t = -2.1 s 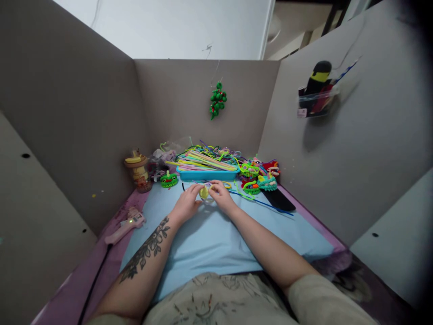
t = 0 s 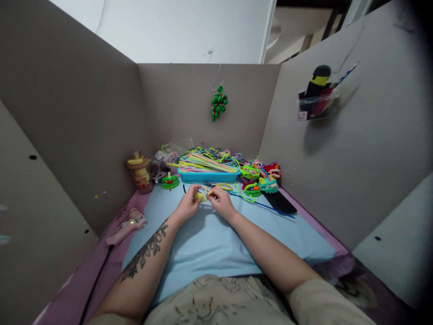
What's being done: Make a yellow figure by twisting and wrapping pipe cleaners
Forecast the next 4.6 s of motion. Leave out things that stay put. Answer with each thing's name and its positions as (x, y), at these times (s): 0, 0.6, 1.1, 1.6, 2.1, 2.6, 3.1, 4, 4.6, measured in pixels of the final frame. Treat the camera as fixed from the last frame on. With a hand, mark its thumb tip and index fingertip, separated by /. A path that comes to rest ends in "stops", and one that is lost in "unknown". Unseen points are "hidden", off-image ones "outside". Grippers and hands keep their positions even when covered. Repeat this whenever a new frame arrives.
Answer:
left hand: (200, 201)/(202, 189) (204, 203)/(204, 192) (202, 203)/(202, 190) (201, 203)/(203, 190) (200, 203)/(205, 192) (201, 200)/(200, 190) (205, 204)/(204, 198) (204, 198)/(198, 185) (203, 197)/(199, 184)
right hand: (208, 195)/(207, 199) (207, 197)/(204, 197) (208, 198)/(202, 198) (211, 203)/(204, 195) (207, 206)/(203, 198) (210, 209)/(200, 198) (207, 200)/(205, 200) (212, 191)/(211, 192) (210, 192)/(210, 194)

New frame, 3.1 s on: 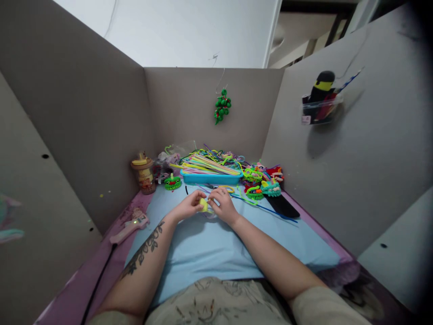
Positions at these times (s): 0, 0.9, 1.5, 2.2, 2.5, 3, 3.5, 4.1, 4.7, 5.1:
yellow and white pipe cleaner figure: (204, 205) (208, 191) (207, 190) (206, 193) (207, 191) (204, 191) (207, 189) (206, 193) (198, 200) (205, 200)
left hand: (207, 206)/(206, 200) (207, 200)/(200, 186) (205, 199)/(201, 186) (204, 201)/(204, 193) (205, 201)/(203, 192) (201, 197)/(198, 191) (204, 203)/(204, 199) (201, 199)/(203, 188) (201, 201)/(201, 193) (202, 203)/(206, 194)
right hand: (210, 201)/(207, 201) (214, 193)/(213, 194) (212, 194)/(212, 196) (210, 197)/(210, 196) (210, 196)/(210, 196) (207, 199)/(209, 200) (212, 194)/(211, 194) (212, 197)/(209, 198) (208, 204)/(206, 200) (210, 205)/(205, 195)

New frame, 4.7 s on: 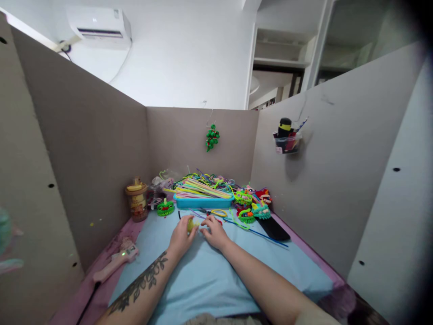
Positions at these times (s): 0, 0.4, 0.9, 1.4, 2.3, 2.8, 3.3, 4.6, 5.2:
yellow and white pipe cleaner figure: (192, 226) (199, 225) (170, 212) (181, 217) (198, 225) (199, 228) (199, 229) (199, 223) (200, 226)
left hand: (196, 226)/(195, 217) (196, 229)/(200, 219) (175, 217)/(169, 208) (182, 220)/(180, 208) (200, 232)/(198, 218) (199, 231)/(200, 220) (197, 231)/(198, 216) (197, 230)/(199, 229) (197, 229)/(197, 231)
right hand: (203, 229)/(200, 225) (204, 230)/(200, 220) (220, 215)/(225, 204) (212, 217)/(215, 207) (206, 225)/(204, 228) (206, 227)/(203, 230) (205, 227)/(205, 227) (201, 227)/(200, 227) (202, 229)/(201, 229)

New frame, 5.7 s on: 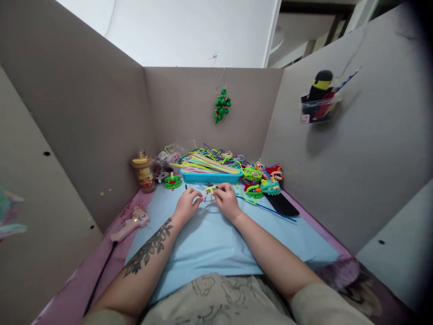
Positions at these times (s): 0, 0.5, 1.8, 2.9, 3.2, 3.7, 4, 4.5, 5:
yellow and white pipe cleaner figure: (209, 192) (207, 194) (196, 201) (202, 203) stops
yellow pipe cleaner: hidden hidden hidden hidden (207, 163) (317, 161) (256, 157) (235, 178) (240, 195)
left hand: (202, 199)/(203, 197) (201, 200)/(204, 200) (199, 205)/(202, 191) (203, 209)/(207, 197) (201, 208)/(206, 196) (201, 208)/(206, 198) (204, 208)/(207, 199) (201, 204)/(204, 201) (204, 204)/(205, 204)
right hand: (215, 193)/(213, 194) (213, 196)/(211, 195) (218, 185)/(216, 183) (227, 170)/(226, 171) (223, 174)/(221, 173) (334, 199)/(333, 181) (239, 197)/(231, 182) (217, 197)/(215, 197) (213, 198)/(211, 200)

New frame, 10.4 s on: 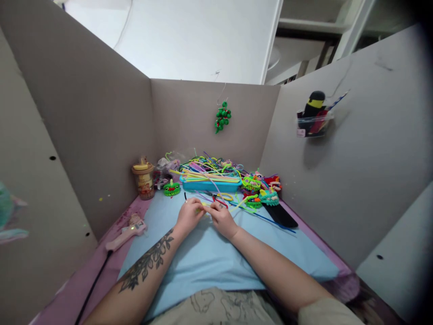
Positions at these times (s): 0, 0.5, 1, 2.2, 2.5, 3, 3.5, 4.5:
right hand: (212, 213)/(201, 209) (208, 214)/(204, 209) (210, 212)/(207, 209) (210, 210)/(208, 212) (210, 210)/(208, 213) (210, 213)/(208, 214) (211, 214)/(210, 217) (212, 216)/(210, 218)

